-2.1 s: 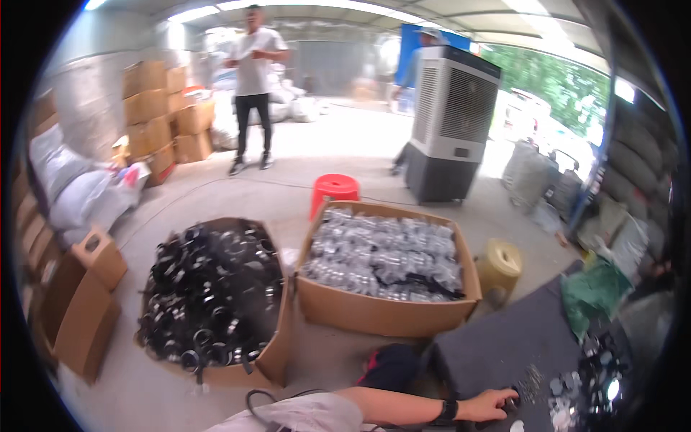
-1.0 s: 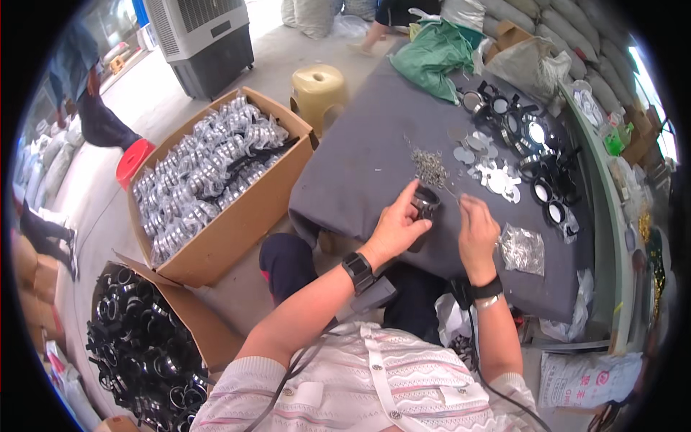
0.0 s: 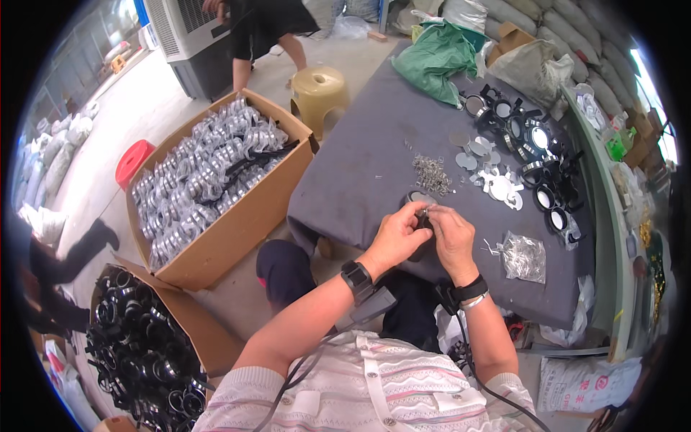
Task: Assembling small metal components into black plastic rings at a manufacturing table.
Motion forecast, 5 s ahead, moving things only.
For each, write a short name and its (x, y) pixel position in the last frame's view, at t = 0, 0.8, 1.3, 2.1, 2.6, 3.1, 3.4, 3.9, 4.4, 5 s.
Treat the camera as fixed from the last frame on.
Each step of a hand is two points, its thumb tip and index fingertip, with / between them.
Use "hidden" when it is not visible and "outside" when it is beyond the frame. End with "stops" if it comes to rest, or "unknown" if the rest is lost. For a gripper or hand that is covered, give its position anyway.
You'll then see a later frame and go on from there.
left hand: (428, 232)/(427, 206) (420, 225)/(425, 210) (417, 210)/(421, 204) (431, 209)/(435, 201) (432, 206)/(437, 202) (436, 210)/(443, 208) (414, 213)/(418, 204) (422, 219)/(427, 214) (420, 218)/(425, 213) (417, 220)/(420, 213)
right hand: (432, 219)/(433, 215) (431, 223)/(432, 217) (431, 214)/(425, 210) (409, 136)/(411, 138) (411, 131)/(410, 123) (424, 133)/(425, 125) (425, 150)/(426, 154) (446, 222)/(448, 223) (432, 223)/(436, 220) (437, 227)/(440, 222)

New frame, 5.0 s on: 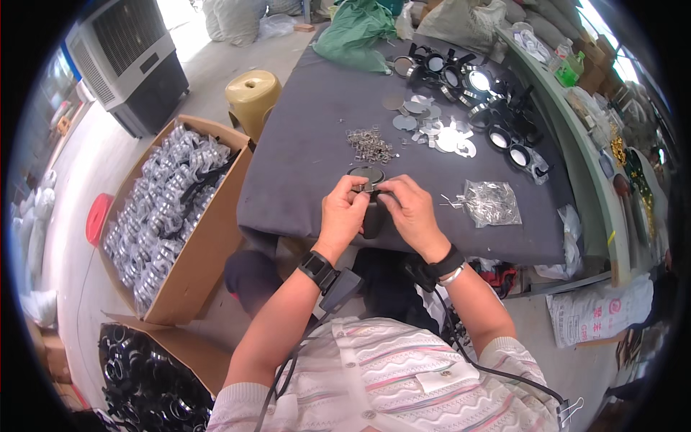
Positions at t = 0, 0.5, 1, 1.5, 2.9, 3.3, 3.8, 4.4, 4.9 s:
black plastic ring with handle and metal band: (368, 184) (368, 183) (367, 183) (365, 185) (371, 173) (367, 177) (373, 170) stops
small black tool: hidden hidden (412, 197) (391, 194) (399, 171) (391, 176) (396, 173) (395, 174) hidden
left hand: (367, 193)/(368, 185) (365, 192)/(367, 184) (364, 191)/(367, 184) (363, 194)/(365, 185) (376, 180)/(371, 174) (362, 183)/(359, 187) (364, 178)/(363, 178) stops
right hand: (387, 195)/(388, 189) (446, 207)/(448, 207) (404, 199)/(403, 193) (382, 195)/(380, 190) (386, 180)/(392, 175) (376, 184)/(387, 177) (377, 179)/(385, 174) (376, 178)/(384, 173) (396, 181)/(393, 177)

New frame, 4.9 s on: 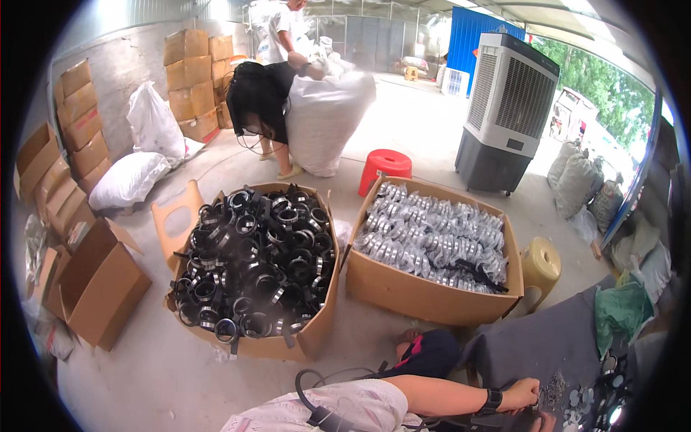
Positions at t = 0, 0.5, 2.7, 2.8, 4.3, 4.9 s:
right hand: (540, 418)/(541, 415) outside unknown

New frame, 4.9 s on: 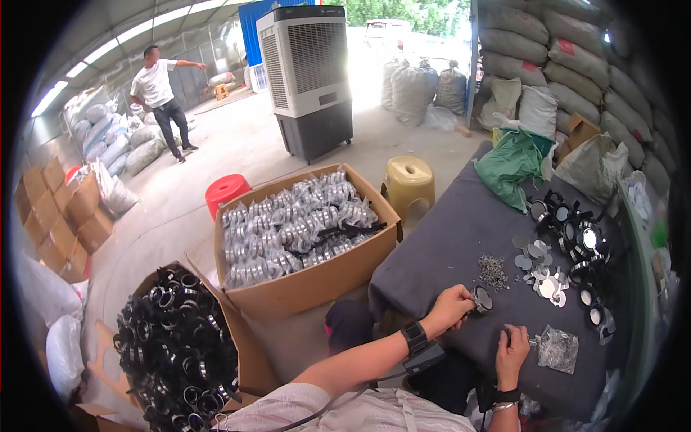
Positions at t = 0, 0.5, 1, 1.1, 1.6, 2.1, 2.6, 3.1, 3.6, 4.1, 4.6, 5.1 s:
right hand: (505, 334)/(507, 327) (504, 335)/(506, 328) (503, 335)/(505, 327) (504, 335)/(506, 328) (503, 334)/(505, 327) (503, 335)/(506, 328) (504, 335)/(505, 328) (503, 334)/(504, 327) (506, 329)/(510, 322) (481, 324)/(488, 317) (480, 318)/(483, 309) (479, 307)/(481, 298)

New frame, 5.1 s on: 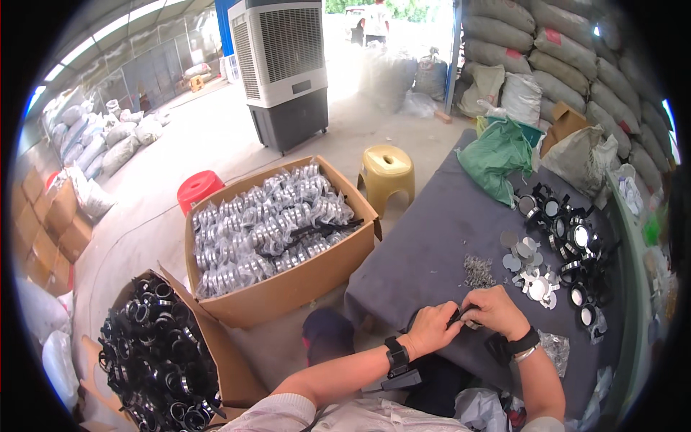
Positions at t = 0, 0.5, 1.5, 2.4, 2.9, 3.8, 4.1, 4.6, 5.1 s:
black plastic ring with handle and metal band: (462, 315) (466, 315) (489, 332) hidden hidden hidden hidden hidden hidden
small black tool: hidden hidden hidden (494, 317) (484, 329) stops
left hand: (462, 322)/(455, 313) (460, 321)/(455, 311) (472, 327)/(476, 316) (448, 317)/(452, 308) (211, 269)/(209, 268) (190, 366)/(188, 364) (185, 366)/(182, 365) (179, 370)/(178, 369) (166, 372)/(163, 368)
right hand: (466, 316)/(468, 307) (467, 315)/(470, 306) (504, 335)/(502, 334) (483, 315)/(488, 319) (475, 327)/(480, 325) stops

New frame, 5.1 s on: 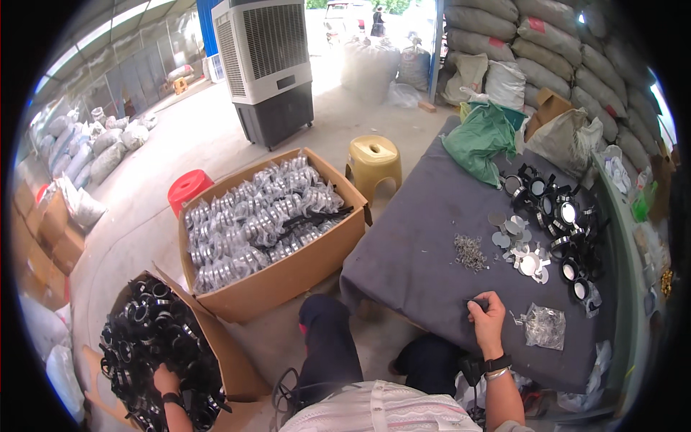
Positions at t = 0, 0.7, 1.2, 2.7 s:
black plastic ring with handle and metal band: hidden hidden (247, 242) (470, 284)
left hand: (169, 373)/(166, 370) (127, 363)/(126, 366) (209, 256)/(210, 258) (460, 304)/(468, 284)
right hand: (470, 303)/(476, 301) (472, 300)/(476, 298) (474, 297)/(471, 294) (511, 260)/(520, 262)

